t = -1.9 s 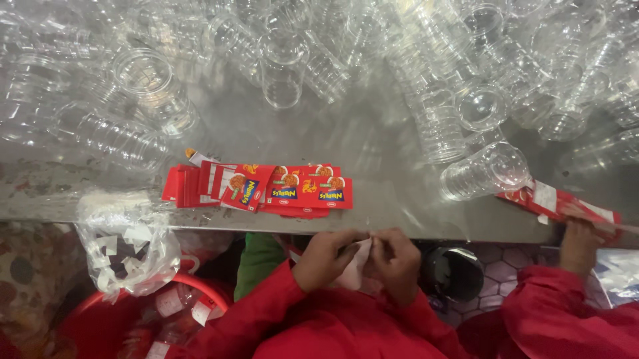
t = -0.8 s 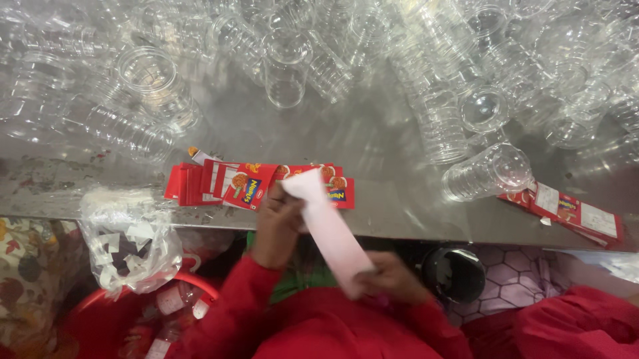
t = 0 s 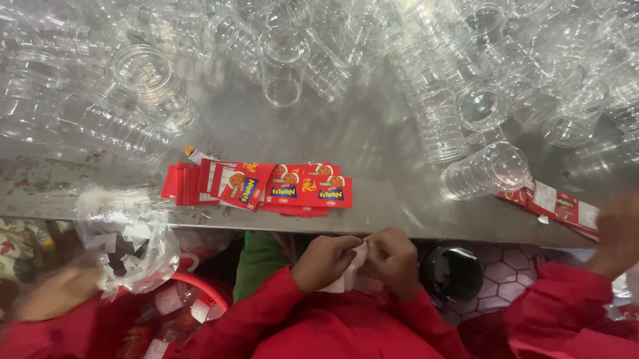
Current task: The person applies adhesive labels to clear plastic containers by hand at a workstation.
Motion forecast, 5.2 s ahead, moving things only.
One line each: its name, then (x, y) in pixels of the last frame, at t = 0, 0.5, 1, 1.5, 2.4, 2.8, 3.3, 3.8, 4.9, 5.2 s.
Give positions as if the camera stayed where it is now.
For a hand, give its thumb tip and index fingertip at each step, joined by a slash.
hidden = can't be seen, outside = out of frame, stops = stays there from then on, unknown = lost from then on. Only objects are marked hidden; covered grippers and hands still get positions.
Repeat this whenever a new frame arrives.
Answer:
red Nibbles label: (351, 269) (356, 267) (348, 250) (412, 276) (443, 244) (385, 278) (345, 259) (362, 224) (256, 295) hidden
clear plastic jar: (283, 68) (283, 68) (283, 68) (283, 68) (322, 185) (335, 261) (342, 261) (362, 226) (251, 278) hidden
red Nibbles label: (310, 190) (310, 190) (310, 190) (310, 190) (310, 190) (310, 190) (310, 190) (310, 190) (310, 190) (286, 195)
left hand: (354, 252)/(361, 239) (353, 251)/(362, 238) (340, 247)/(353, 227) (365, 189)/(377, 173) (309, 147)/(307, 145) (341, 261)/(343, 223) (331, 242)/(334, 233) (326, 202)/(331, 208) (272, 263)/(257, 262) (257, 259)/(249, 238)
right hand: (371, 242)/(371, 238) (372, 237)/(370, 235) (453, 258)/(450, 255) (406, 245)/(398, 244) (453, 239)/(449, 232) (390, 267)/(396, 270) (366, 244)/(361, 236) (370, 249)/(366, 235) (358, 218)/(363, 200) (353, 201)/(342, 186)

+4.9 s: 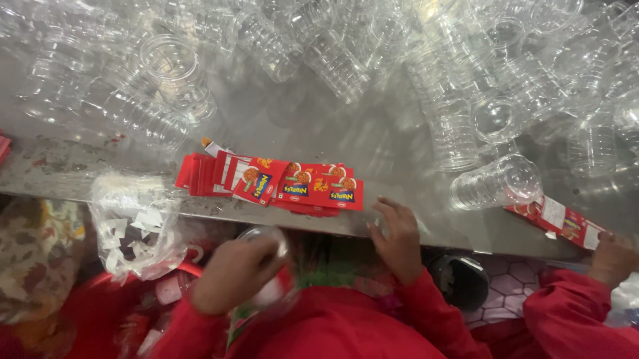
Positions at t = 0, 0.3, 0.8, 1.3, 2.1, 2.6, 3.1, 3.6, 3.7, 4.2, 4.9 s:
red Nibbles label: (321, 190) (317, 189) (384, 276) (376, 252) (384, 273) (379, 264) (361, 252) (413, 300) (420, 265) (486, 265) (370, 274)
clear plastic jar: (142, 122) (142, 122) (142, 122) (142, 122) (142, 122) (142, 122) (142, 122) (142, 122) (142, 122) (198, 135) (356, 267)
left hand: (284, 259)/(270, 257) (272, 253)/(265, 232) (376, 261)/(366, 257) (357, 250)/(354, 242) (356, 257)/(359, 251) (368, 256)/(373, 247) (354, 244)/(357, 236) (355, 230)/(362, 206) (299, 174)/(286, 152) (200, 167)/(198, 148) (343, 253)/(333, 252)
right hand: (371, 222)/(377, 203) (367, 204)/(357, 188) (386, 247)/(387, 219) (413, 234)/(406, 236) (396, 251)/(386, 255) (381, 251)/(382, 244) (456, 277)/(457, 271) (409, 258)/(400, 254) (428, 244)/(420, 241) (495, 246)/(496, 243) (383, 268)/(388, 268)

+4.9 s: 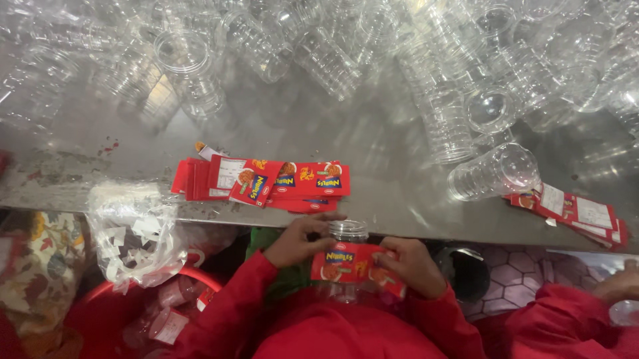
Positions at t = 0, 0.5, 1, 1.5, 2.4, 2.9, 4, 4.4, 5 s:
red Nibbles label: (354, 265) (358, 233) (354, 223) (364, 235) hidden hidden hidden hidden hidden
clear plastic jar: (347, 259) (358, 245) (357, 197) (366, 236) hidden hidden hidden hidden hidden
red Nibbles label: (310, 178) (310, 178) (310, 178) (310, 178) (309, 177) (309, 175) (369, 261) (367, 258) (373, 228)
left hand: (335, 245)/(325, 245) (340, 216)/(331, 212) (335, 218)/(333, 198) (353, 242)/(349, 218) (321, 202)/(319, 183) (323, 186)/(318, 184) (371, 246)/(380, 236) (363, 242)/(373, 230) (357, 215)/(357, 214)
right hand: (377, 258)/(382, 258) (366, 250)/(369, 223) (381, 253)/(375, 243) (375, 232)/(383, 229) (369, 249)/(369, 232) (373, 260)/(371, 243) (385, 243)/(386, 229) (392, 239)/(389, 230) (376, 251)/(367, 241)

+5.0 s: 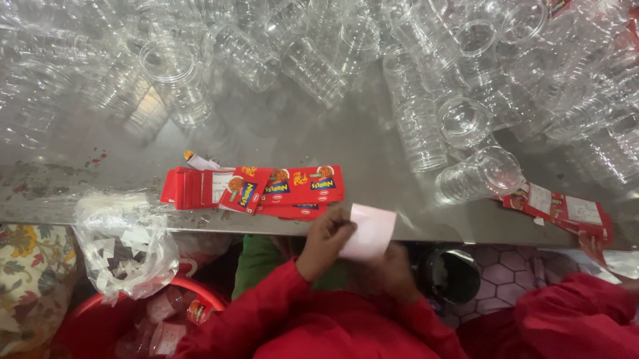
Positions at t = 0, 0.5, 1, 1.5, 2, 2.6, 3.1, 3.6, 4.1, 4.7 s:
red Nibbles label: (366, 234) (358, 267) (355, 263) (355, 265) (356, 266) (365, 255) (374, 273) (503, 220) (397, 269) (341, 266)
clear plastic jar: (178, 84) (178, 84) (178, 84) (178, 84) (178, 84) (178, 84) (178, 84) (175, 79) (332, 265) (340, 265)
left hand: (351, 223)/(351, 222) (347, 254)/(351, 244) (353, 253)/(365, 240) (352, 253)/(364, 239) (351, 250)/(365, 238) (361, 250)/(372, 233) (357, 224)/(368, 207) (195, 102)/(179, 82) (341, 243)/(337, 213) (331, 248)/(317, 246)
right hand: (370, 258)/(362, 249) (388, 241)/(380, 249) (375, 244)/(373, 236) (372, 245)/(372, 237) (370, 247)/(370, 240) (449, 264)/(446, 258) (387, 264)/(376, 263) (479, 229)/(477, 228) (407, 263)/(404, 263) (367, 250)/(362, 239)

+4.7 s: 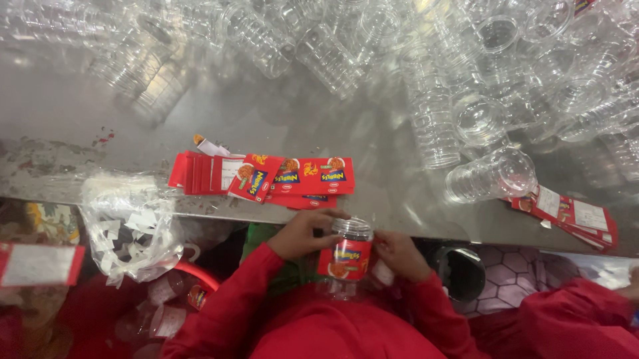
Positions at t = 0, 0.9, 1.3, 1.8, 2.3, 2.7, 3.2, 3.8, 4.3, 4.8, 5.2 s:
red Nibbles label: (347, 258) (365, 209) (368, 231) (360, 205) hidden hidden hidden hidden hidden hidden hidden
clear plastic jar: (346, 257) (368, 210) (370, 226) (358, 207) hidden hidden hidden hidden hidden hidden hidden
red Nibbles label: hidden hidden hidden (345, 252) (410, 230) (349, 272) (375, 260) (367, 244) (345, 234) (367, 253) (362, 247)
left hand: (338, 240)/(324, 238) (341, 225)/(339, 203) (359, 242)/(357, 212) (348, 228)/(330, 227) (266, 257)/(251, 247) (349, 223)/(370, 231) (374, 262)/(376, 254) (355, 241)/(356, 231) (305, 192)/(308, 187) (371, 250)/(370, 239) (363, 242)/(366, 227)
right hand: (373, 244)/(368, 232) (383, 253)/(380, 234) (380, 232)/(389, 230) (360, 254)/(349, 244) (423, 225)/(414, 221) (369, 283)/(363, 277) (388, 248)/(381, 235) (412, 230)/(403, 231) (386, 260)/(379, 260) (392, 237)/(392, 225) (402, 231)/(400, 224)

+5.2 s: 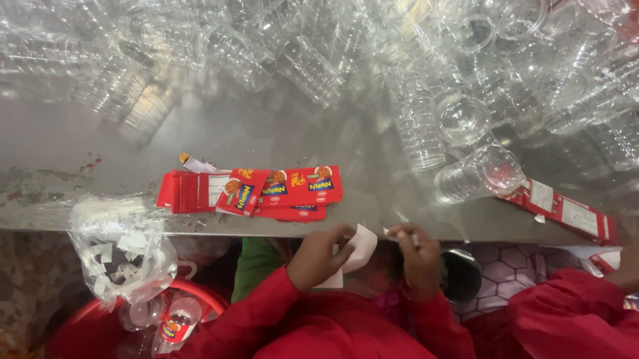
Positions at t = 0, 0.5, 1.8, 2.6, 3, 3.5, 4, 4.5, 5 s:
red Nibbles label: (351, 254) (351, 256) (407, 297) (495, 227) (411, 261) (347, 266) (348, 240) (344, 215) (347, 242)
clear plastic jar: (310, 72) (310, 72) (310, 72) (270, 81) (331, 249) (336, 266) (350, 259) (346, 211) (348, 241)
left hand: (353, 249)/(355, 234) (350, 247)/(354, 235) (403, 257)/(425, 249) (276, 94)/(255, 76) (333, 211)/(330, 199) (323, 250)/(315, 252) (334, 225)/(328, 226) (320, 224)/(316, 207) (335, 247)/(330, 218)
right hand: (391, 236)/(389, 229) (392, 237)/(389, 228) (396, 270)/(389, 269) (475, 236)/(474, 231) (420, 258)/(413, 253) (372, 254)/(370, 246) (358, 275)/(360, 227) (368, 257)/(364, 234) (364, 232)/(374, 223)

